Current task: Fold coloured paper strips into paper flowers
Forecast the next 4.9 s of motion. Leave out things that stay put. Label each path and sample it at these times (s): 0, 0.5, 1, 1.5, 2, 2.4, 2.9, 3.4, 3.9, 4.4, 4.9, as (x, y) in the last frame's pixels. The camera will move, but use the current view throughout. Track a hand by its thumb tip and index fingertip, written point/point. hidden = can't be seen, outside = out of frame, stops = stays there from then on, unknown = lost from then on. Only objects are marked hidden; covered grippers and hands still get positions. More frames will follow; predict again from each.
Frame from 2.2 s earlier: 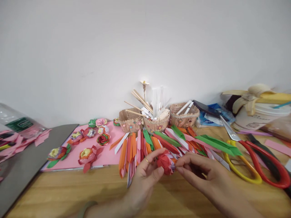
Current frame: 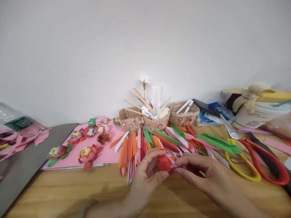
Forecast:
red layered paper flower with lilac and orange centre: (166, 164) (169, 165) (168, 166) (168, 165) (169, 167) (168, 166) (170, 170) (170, 170) (172, 172) (170, 165) (165, 159)
left hand: (168, 171)/(164, 153) (170, 173)/(166, 154) (169, 174)/(166, 155) (171, 174)/(166, 155) (171, 176)/(167, 156) (170, 174)/(166, 155) (174, 181)/(170, 160) (170, 176)/(170, 158) (170, 173)/(172, 161) (164, 167)/(166, 153) (162, 162)/(159, 149)
right hand: (174, 165)/(173, 172) (182, 165)/(176, 171) (182, 166)/(174, 171) (176, 164)/(173, 175) (174, 170)/(177, 177) (175, 168)/(172, 174) (173, 174)/(180, 183) (177, 169)/(177, 180) (176, 176)/(181, 181) (178, 163)/(176, 171) (187, 171)/(176, 162)

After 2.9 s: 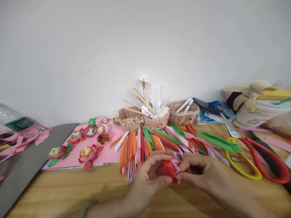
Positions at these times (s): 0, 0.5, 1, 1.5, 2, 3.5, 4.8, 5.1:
red layered paper flower with lilac and orange centre: (170, 170) (170, 169) (172, 171) (170, 164) (165, 158) (167, 162) stops
left hand: (174, 181)/(170, 160) (170, 176)/(170, 158) (170, 172)/(172, 160) (164, 166)/(166, 153) (162, 162)/(159, 148) (161, 166)/(163, 154) (164, 173)/(171, 161) (163, 172)/(173, 161)
right hand: (173, 173)/(180, 182) (177, 168)/(177, 179) (176, 175)/(181, 180) (178, 163)/(176, 171) (187, 170)/(176, 162) (179, 163)/(173, 168) (178, 168)/(178, 179) (177, 168)/(172, 177)

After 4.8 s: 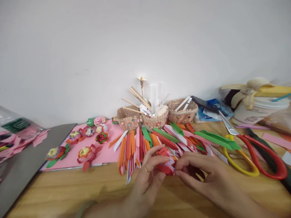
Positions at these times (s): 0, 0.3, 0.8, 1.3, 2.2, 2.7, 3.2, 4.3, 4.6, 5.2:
red layered paper flower with lilac and orange centre: (166, 162) (165, 161) (166, 160) (165, 160) (168, 165) (168, 164) (168, 163) (163, 157) (165, 157) (171, 172)
left hand: (163, 172)/(170, 160) (161, 171)/(172, 159) (164, 171)/(175, 164) (164, 169)/(174, 164) (166, 174)/(177, 170) (167, 172)/(177, 169) (166, 171)/(176, 169) (160, 160)/(163, 152) (159, 160)/(161, 148) (159, 159)/(173, 157)
right hand: (176, 166)/(177, 177) (176, 166)/(171, 175) (178, 165)/(171, 174) (177, 163)/(173, 174) (173, 169)/(177, 179) (173, 168)/(176, 179) (174, 167)/(176, 178) (184, 167)/(168, 162) (187, 164)/(169, 162) (181, 168)/(170, 163)

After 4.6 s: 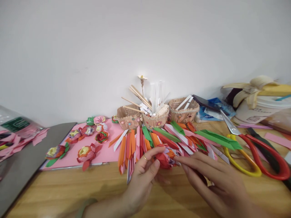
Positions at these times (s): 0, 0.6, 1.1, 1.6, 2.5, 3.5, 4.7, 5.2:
red layered paper flower with lilac and orange centre: (166, 157) (172, 172) (168, 163) (168, 160) (169, 163) (169, 163) (169, 166) (168, 164)
left hand: (160, 160)/(162, 148) (159, 159)/(173, 157) (170, 174)/(165, 148) (166, 169)/(164, 149) (172, 175)/(166, 152) (168, 173)/(165, 153) (170, 176)/(167, 155) (170, 174)/(165, 153)
right hand: (188, 164)/(170, 163) (183, 168)/(171, 163) (183, 165)/(175, 169) (180, 162)/(176, 170) (183, 165)/(174, 172) (175, 165)/(175, 176) (174, 167)/(179, 179) (176, 167)/(172, 175)

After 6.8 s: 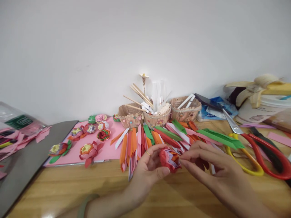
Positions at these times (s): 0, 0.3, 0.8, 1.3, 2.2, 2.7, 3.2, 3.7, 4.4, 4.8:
left hand: (171, 169)/(166, 147) (170, 168)/(165, 147) (168, 165)/(164, 146) (173, 172)/(165, 149) (173, 174)/(167, 147) (174, 176)/(166, 150) (173, 172)/(169, 148) (168, 172)/(166, 149) (171, 169)/(171, 152) (172, 169)/(171, 152)
right hand: (181, 157)/(179, 164) (185, 168)/(168, 167) (185, 165)/(174, 165) (186, 163)/(178, 164) (189, 166)/(178, 168) (182, 159)/(176, 167) (180, 164)/(173, 169) (183, 163)/(178, 169) (180, 164)/(175, 169) (180, 164)/(173, 168)

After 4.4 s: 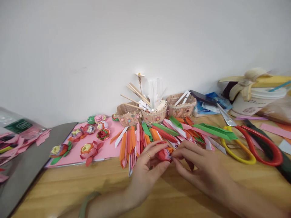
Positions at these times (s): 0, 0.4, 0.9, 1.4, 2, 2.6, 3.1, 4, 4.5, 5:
left hand: (168, 162)/(168, 146) (169, 162)/(168, 146) (168, 161)/(168, 146) (170, 166)/(169, 148) (168, 162)/(166, 145) (169, 168)/(167, 148) (168, 167)/(167, 148) (167, 164)/(164, 147) (167, 164)/(164, 146) (169, 166)/(166, 148)
right hand: (176, 156)/(172, 162) (176, 156)/(170, 161) (170, 159)/(168, 166) (171, 158)/(173, 168) (173, 154)/(171, 162) (178, 161)/(169, 165) (175, 155)/(172, 162) (176, 157)/(171, 162) (172, 155)/(168, 164) (175, 156)/(172, 167)

